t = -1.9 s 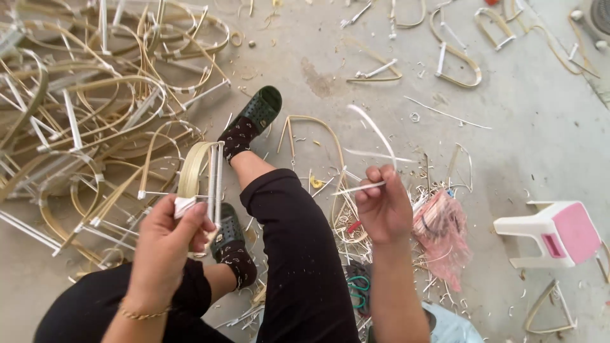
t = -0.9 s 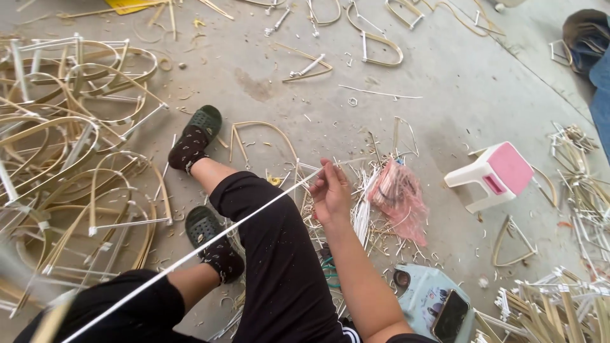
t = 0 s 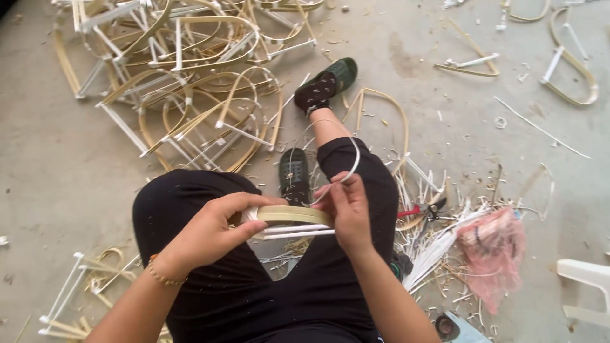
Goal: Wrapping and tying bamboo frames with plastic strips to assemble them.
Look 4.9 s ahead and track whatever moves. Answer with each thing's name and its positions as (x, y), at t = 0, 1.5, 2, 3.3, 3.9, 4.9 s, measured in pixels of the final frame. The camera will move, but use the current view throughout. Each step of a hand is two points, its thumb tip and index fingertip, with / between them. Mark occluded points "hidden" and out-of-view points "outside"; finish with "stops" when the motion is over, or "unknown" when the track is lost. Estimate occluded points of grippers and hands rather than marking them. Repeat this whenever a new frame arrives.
D-shaped bamboo frame with white crossbars: (291, 219) (286, 229) (291, 230) (299, 233) stops
white plastic strip: (353, 167) (320, 231) (321, 192) (287, 289) (278, 208) (286, 236)
left hand: (262, 226)/(274, 206) (273, 223)/(278, 220) (279, 245)/(290, 227) (279, 239)/(279, 225) (278, 251)/(284, 227) (277, 249)/(278, 235)
right hand: (338, 186)/(335, 179) (282, 248)/(286, 246) (294, 224)/(298, 220) (275, 290)/(288, 276) (274, 198)/(280, 211) (283, 271)/(284, 266)

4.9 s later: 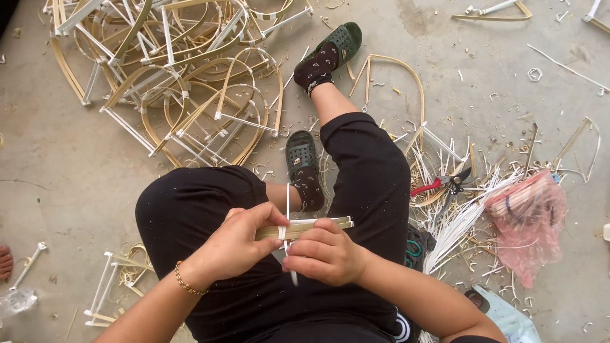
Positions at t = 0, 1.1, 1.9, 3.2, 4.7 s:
D-shaped bamboo frame with white crossbars: (303, 228) (303, 229) (313, 223) (295, 181) (295, 181)
white plastic strip: (288, 229) (286, 225) (339, 172) (368, 168) (344, 160)
left hand: (281, 241)/(281, 227) (285, 243)/(285, 227) (257, 220)/(282, 202) (281, 211)/(292, 220) (284, 208)/(299, 214)
right hand: (288, 264)/(286, 260) (299, 254)/(291, 255) (331, 143)/(329, 151) (313, 188)/(316, 173) (305, 238)/(297, 233)

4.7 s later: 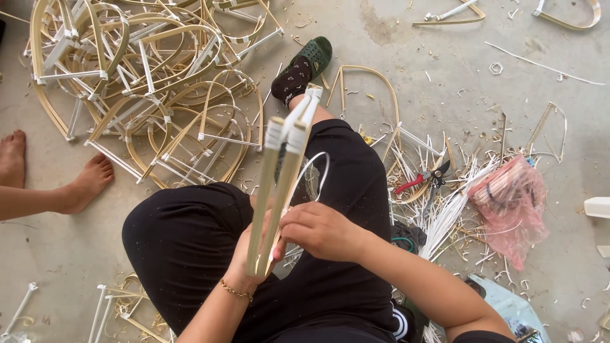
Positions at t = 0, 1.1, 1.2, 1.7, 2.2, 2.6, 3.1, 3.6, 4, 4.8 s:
D-shaped bamboo frame with white crossbars: (278, 186) (290, 190) (272, 187) (231, 168) (190, 171) (216, 170) (303, 155) (274, 189) (285, 182) (299, 138)
white plastic strip: (319, 160) (335, 169) (325, 165) (294, 300) (287, 291) (299, 239) (354, 237) (379, 254) (380, 270) hidden
teal-handled scissors: (404, 245) (404, 245) (404, 245) (404, 245) (404, 245) (404, 245) (385, 250) (393, 260) (397, 269) (410, 263)
left hand: (270, 213)/(285, 218) (273, 215)/(288, 217) (274, 215)/(290, 217) (263, 195)/(273, 189) (270, 199)/(280, 194) (281, 199)/(292, 194) (311, 206)/(319, 209) (338, 211)/(345, 214) (352, 222)/(358, 229) (261, 181)/(272, 179)
right hand: (290, 239)/(281, 235) (284, 239)/(275, 233) (285, 243)/(278, 238) (336, 235)/(328, 225) (277, 268)/(266, 261) (316, 272)/(333, 286) (395, 257)/(395, 241) (394, 261)/(392, 239) (389, 280)/(398, 249) (412, 268)/(417, 259)

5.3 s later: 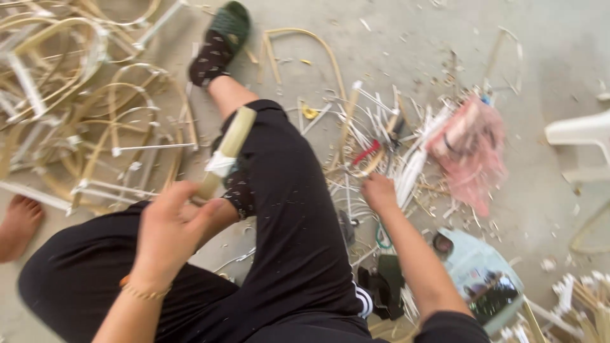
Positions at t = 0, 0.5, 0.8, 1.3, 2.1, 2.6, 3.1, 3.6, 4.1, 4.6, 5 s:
D-shaped bamboo frame with white crossbars: (221, 162) (211, 206) (162, 222) (204, 232) (204, 261) (182, 272) (183, 278) (208, 274) (194, 283) (203, 276) (200, 273)
white plastic strip: (367, 191) (236, 227) (253, 206) (277, 148) (273, 277) outside (269, 272) (175, 243) (188, 285) (196, 281) (188, 288)
left hand: (220, 206)/(205, 196) (226, 229)/(231, 224) (178, 250)/(194, 246) (134, 242)/(148, 265) (171, 270)/(171, 277) (173, 288)/(181, 268) (176, 294)/(177, 275) (186, 302)/(180, 284) (176, 306)/(184, 301) (174, 306)/(185, 301) (173, 293)/(177, 306)
right hand: (363, 191)/(364, 188) (244, 230)/(245, 221) (322, 169)/(323, 167) (253, 175)/(249, 170) (218, 300)/(221, 295) (196, 291)/(190, 298) (188, 283)/(190, 277) (194, 254)/(206, 261) (211, 276)/(215, 277) (223, 263)/(229, 262) (214, 275)/(206, 271)

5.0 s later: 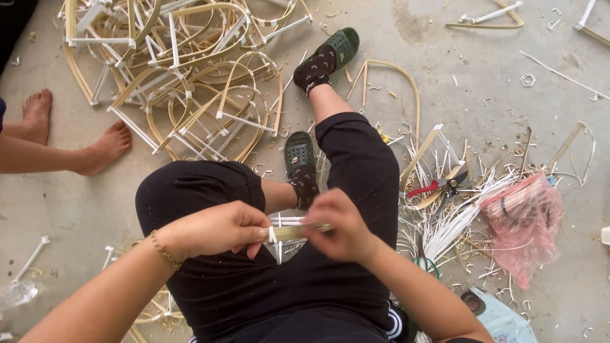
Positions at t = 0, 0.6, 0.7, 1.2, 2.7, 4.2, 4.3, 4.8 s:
D-shaped bamboo frame with white crossbars: (291, 230) (298, 226) (298, 226) (306, 231) (301, 229) (284, 165) (335, 187) (286, 160)
white plastic strip: (278, 238) (294, 287) (298, 288) (288, 169) (287, 166) (202, 89) (257, 157) (322, 171)
left hand: (267, 237)/(265, 250) (275, 229)/(277, 227) (277, 231)/(277, 226) (282, 254)/(276, 237) (282, 248)/(292, 226) (224, 160)/(233, 137) (252, 178)/(258, 166) (277, 201)/(289, 209)
right hand: (303, 235)/(301, 228) (277, 291)/(286, 276) (278, 289)/(286, 275) (277, 191)/(282, 200) (279, 205)/(291, 213) (416, 133)/(407, 123) (366, 158)/(362, 139) (335, 195)/(326, 193)

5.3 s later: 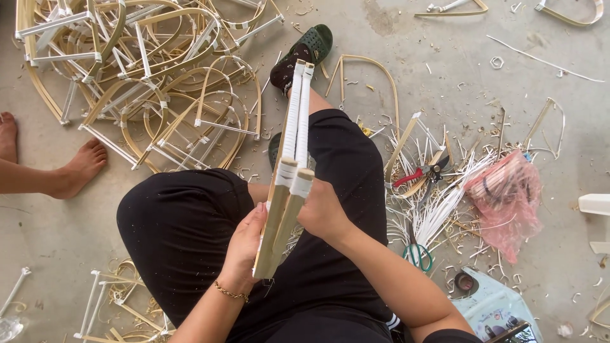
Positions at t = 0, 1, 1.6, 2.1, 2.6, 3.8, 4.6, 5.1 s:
D-shaped bamboo frame with white crossbars: (285, 176) (297, 188) (322, 204) (324, 212) (307, 211) (301, 201) (284, 188) (284, 195)
white plastic strip: (293, 175) (282, 185) (277, 198) (286, 197) (277, 202) (279, 203) hidden hidden
left hand: (261, 205)/(282, 208) (259, 203)/(273, 217) (256, 203)/(283, 231) (267, 205)/(287, 237) (262, 207)/(288, 228) (268, 207)/(284, 219) (267, 211)/(280, 220) (266, 212)/(278, 218)
right hand: (280, 197)/(282, 188) (280, 214)/(283, 207) (286, 227)/(285, 222) (296, 234)/(297, 227) (286, 239)/(288, 226) (294, 230)/(293, 213) (287, 211)/(284, 201) (285, 228)/(280, 225)

